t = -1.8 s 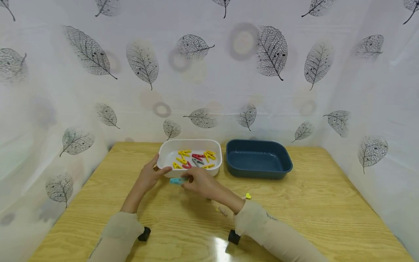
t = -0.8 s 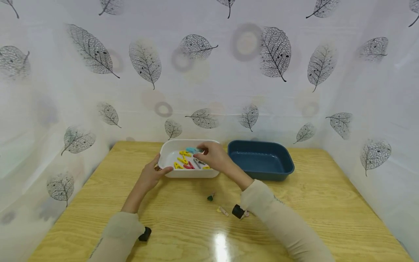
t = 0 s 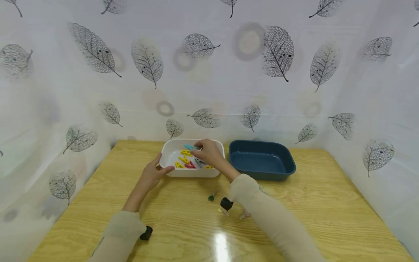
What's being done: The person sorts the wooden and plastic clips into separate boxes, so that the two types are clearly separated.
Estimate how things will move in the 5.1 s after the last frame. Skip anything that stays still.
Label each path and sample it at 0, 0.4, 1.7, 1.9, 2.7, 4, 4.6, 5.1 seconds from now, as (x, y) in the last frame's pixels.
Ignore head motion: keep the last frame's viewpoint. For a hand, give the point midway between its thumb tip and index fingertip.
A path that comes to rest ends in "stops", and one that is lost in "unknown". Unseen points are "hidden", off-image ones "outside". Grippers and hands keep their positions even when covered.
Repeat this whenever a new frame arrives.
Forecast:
light blue plastic clip: (191, 148) (182, 147) (171, 161) stops
right hand: (191, 150) (182, 149) (177, 146) (180, 148) (209, 147) (266, 152) (285, 156) (295, 159)

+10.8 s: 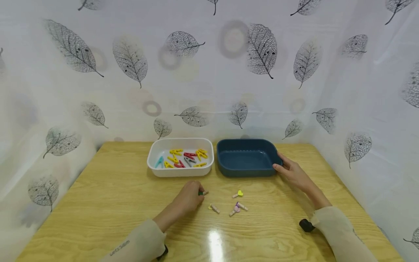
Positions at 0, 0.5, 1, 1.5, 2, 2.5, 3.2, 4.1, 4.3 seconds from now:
wooden clip with dark green decoration: (203, 194) (202, 187) (208, 169) (217, 151) (223, 142) (228, 140) (230, 141) (224, 159) (224, 159)
left hand: (203, 196) (205, 190) (209, 172) (217, 156) (223, 146) (229, 144) (231, 143) (228, 143) (227, 144)

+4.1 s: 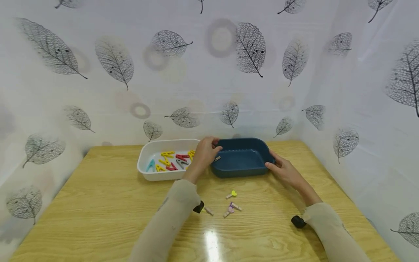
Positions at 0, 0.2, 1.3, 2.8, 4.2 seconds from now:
left hand: (220, 143) (220, 144) (217, 161) (203, 203) (208, 212)

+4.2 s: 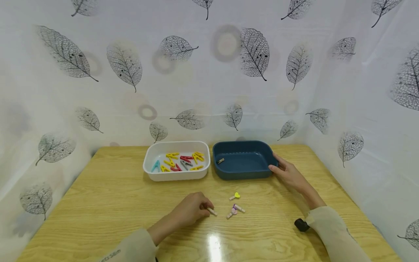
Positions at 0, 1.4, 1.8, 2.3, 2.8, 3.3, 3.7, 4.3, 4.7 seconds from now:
wooden clip with small yellow decoration: (211, 211) (208, 202) (209, 194) (211, 182) (217, 176) (223, 169) (226, 162) (231, 157) (233, 153)
left hand: (211, 213) (208, 205) (208, 196) (210, 184) (217, 179) (223, 171) (225, 164) (231, 159) (234, 154)

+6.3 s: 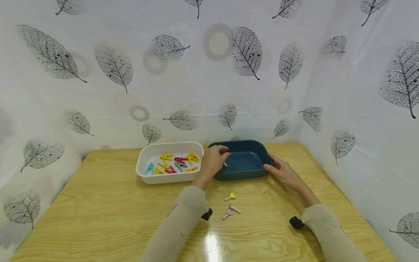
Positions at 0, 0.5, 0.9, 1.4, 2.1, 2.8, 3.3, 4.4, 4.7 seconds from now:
left hand: (229, 151) (230, 153) (230, 158) (228, 167) (227, 182) (224, 201) (223, 209) (225, 216) (224, 216)

